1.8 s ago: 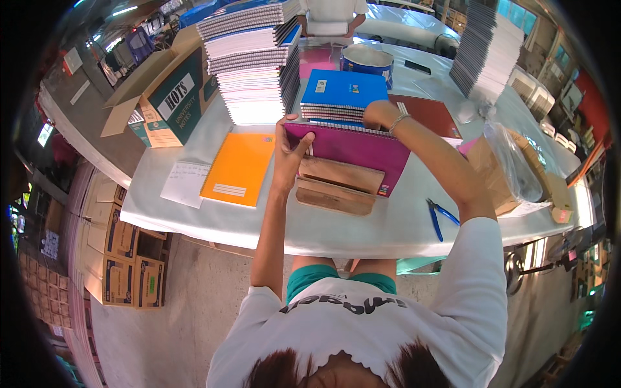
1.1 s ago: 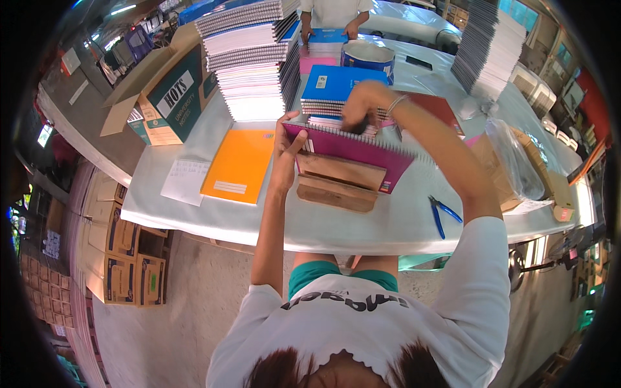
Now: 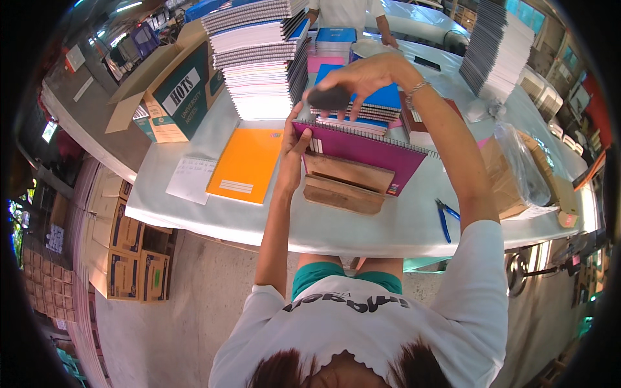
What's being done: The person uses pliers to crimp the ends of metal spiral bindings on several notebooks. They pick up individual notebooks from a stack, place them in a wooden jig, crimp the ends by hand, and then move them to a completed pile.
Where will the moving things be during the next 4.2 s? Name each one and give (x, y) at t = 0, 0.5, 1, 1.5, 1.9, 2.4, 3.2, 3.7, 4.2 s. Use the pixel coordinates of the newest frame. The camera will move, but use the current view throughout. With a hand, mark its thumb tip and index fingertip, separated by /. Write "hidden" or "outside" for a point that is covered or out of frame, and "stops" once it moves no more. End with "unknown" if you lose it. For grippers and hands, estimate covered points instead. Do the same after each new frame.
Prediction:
purple spiral notebook: (362, 152) (362, 151) (368, 161) (368, 161) (369, 160) (369, 160) (348, 157) (283, 113) (284, 148)
orange spiral notebook: (245, 164) (245, 164) (245, 164) (245, 164) (245, 164) (245, 164) (253, 163) (200, 179) (154, 171)
blue-handled pliers: (444, 215) (444, 215) (441, 209) (318, 192) (316, 192) (388, 210) (459, 202) stops
black rubber pad: (329, 98) (391, 140) (428, 171) stops
left hand: (309, 130)/(301, 104) (314, 137)/(309, 126) (326, 161)/(321, 154) (322, 170)/(323, 157) (312, 179)/(324, 158) (324, 172)/(322, 153) (226, 169)/(217, 165) (178, 182)/(172, 173) (120, 190)/(115, 183)
right hand: (327, 108)/(319, 113) (399, 136)/(402, 137) (436, 216)/(449, 203) (320, 201)/(330, 181) (315, 196)/(324, 178) (378, 204)/(381, 194) (380, 129)/(373, 118) (281, 80)/(289, 71) (266, 144)/(278, 131)

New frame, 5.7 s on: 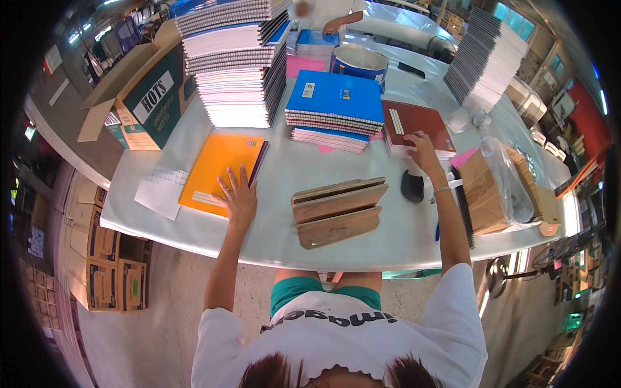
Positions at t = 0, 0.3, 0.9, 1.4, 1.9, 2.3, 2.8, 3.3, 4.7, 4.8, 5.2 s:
reddish-brown notebook: (417, 124) (417, 124) (420, 121) (422, 121) (421, 123) (422, 125) (446, 109) (434, 156) (351, 174) (352, 176) (355, 177)
wooden jig: (338, 212) (338, 212) (349, 204) (360, 212) stops
left hand: (255, 183)/(242, 167) (275, 189)/(271, 171) (318, 200)/(319, 182) (311, 189)/(310, 168) (281, 192)/(282, 174) (265, 194)/(268, 181) (330, 138)/(345, 129) (388, 156)/(382, 118) (310, 185)/(299, 159) (305, 173)/(294, 151) (280, 134)/(290, 128)
right hand: (407, 152)/(407, 138) (411, 149)/(408, 137) (413, 149)/(410, 139) (412, 148)/(410, 137) (412, 144)/(412, 138) (409, 145)/(406, 134) (456, 106)/(462, 93) (426, 186)/(441, 161) (464, 198)/(466, 183) (459, 201)/(462, 188) (465, 197)/(466, 186)

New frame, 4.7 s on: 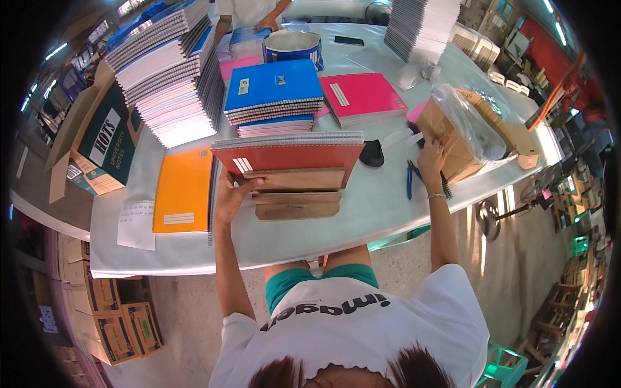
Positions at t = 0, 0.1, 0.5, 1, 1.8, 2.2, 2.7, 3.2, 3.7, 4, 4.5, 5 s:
reddish-brown notebook: (289, 157) (290, 159) (294, 157) (284, 161) (284, 159) (283, 159) (283, 158) (280, 157) (277, 158) stops
black rubber pad: (372, 153) (372, 153) (372, 153) (372, 153) (372, 153) (372, 153) (372, 153) (372, 157) (370, 132) (369, 136) (375, 139) (375, 152)
metal spiral coil: hidden hidden hidden (402, 119) (391, 144) (383, 143) (378, 144) (392, 154) (391, 155) (392, 152) (392, 156) (375, 145)
left hand: (262, 179)/(246, 159) (253, 170)/(238, 151) (216, 139)/(228, 131) (356, 163)/(334, 130) (359, 149)/(345, 140) (363, 149)/(348, 141) (363, 151)/(354, 139) (365, 158)/(358, 145) (365, 154)/(356, 143) (362, 150)/(346, 137) (357, 153)/(330, 143) (354, 155)/(330, 141)
right hand: (426, 150)/(424, 135) (422, 155)/(422, 141) (427, 149)/(426, 138) (403, 128)/(398, 113) (378, 144)/(370, 136) (376, 145)/(371, 137) (369, 147)/(367, 147) (371, 174)/(355, 143) (374, 112)/(348, 126) (381, 113)/(350, 130) (378, 133)/(356, 135) (367, 150)/(368, 144)

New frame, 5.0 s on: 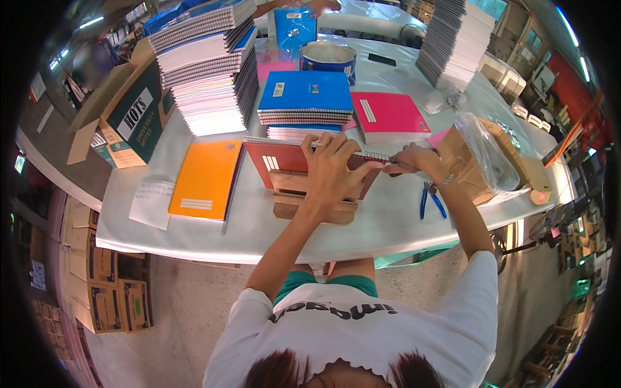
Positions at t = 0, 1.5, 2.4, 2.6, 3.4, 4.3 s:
reddish-brown notebook: (302, 160) (330, 172) (328, 172) (327, 172) (325, 169) (300, 169)
black rubber pad: (396, 170) (406, 228) (392, 214) (392, 214) (401, 225) hidden
metal spiral coil: (398, 162) (392, 169) (390, 172) (391, 173) (393, 177) (406, 179)
left hand: (377, 168)/(356, 152) (337, 155)/(332, 141) (335, 157)/(329, 140) (335, 158)/(329, 141) (337, 160)/(332, 145) (325, 159)/(315, 148)
right hand: (389, 166)/(390, 161) (383, 242)/(402, 210) (368, 222)/(381, 209) (369, 223)/(380, 210) (380, 249)/(371, 208) (340, 150)/(347, 143)

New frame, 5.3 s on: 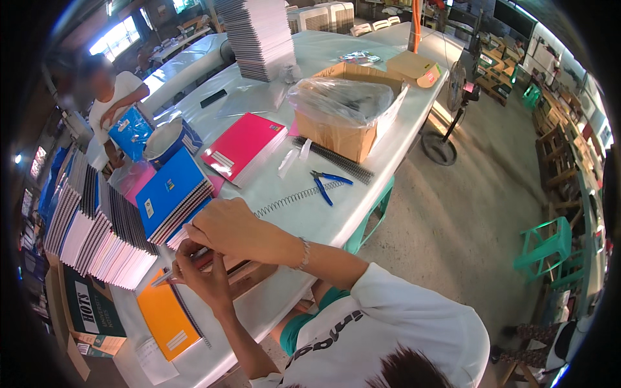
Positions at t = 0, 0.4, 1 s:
left hand: (216, 251)/(189, 240) (211, 254)/(180, 241) (226, 246)/(175, 232)

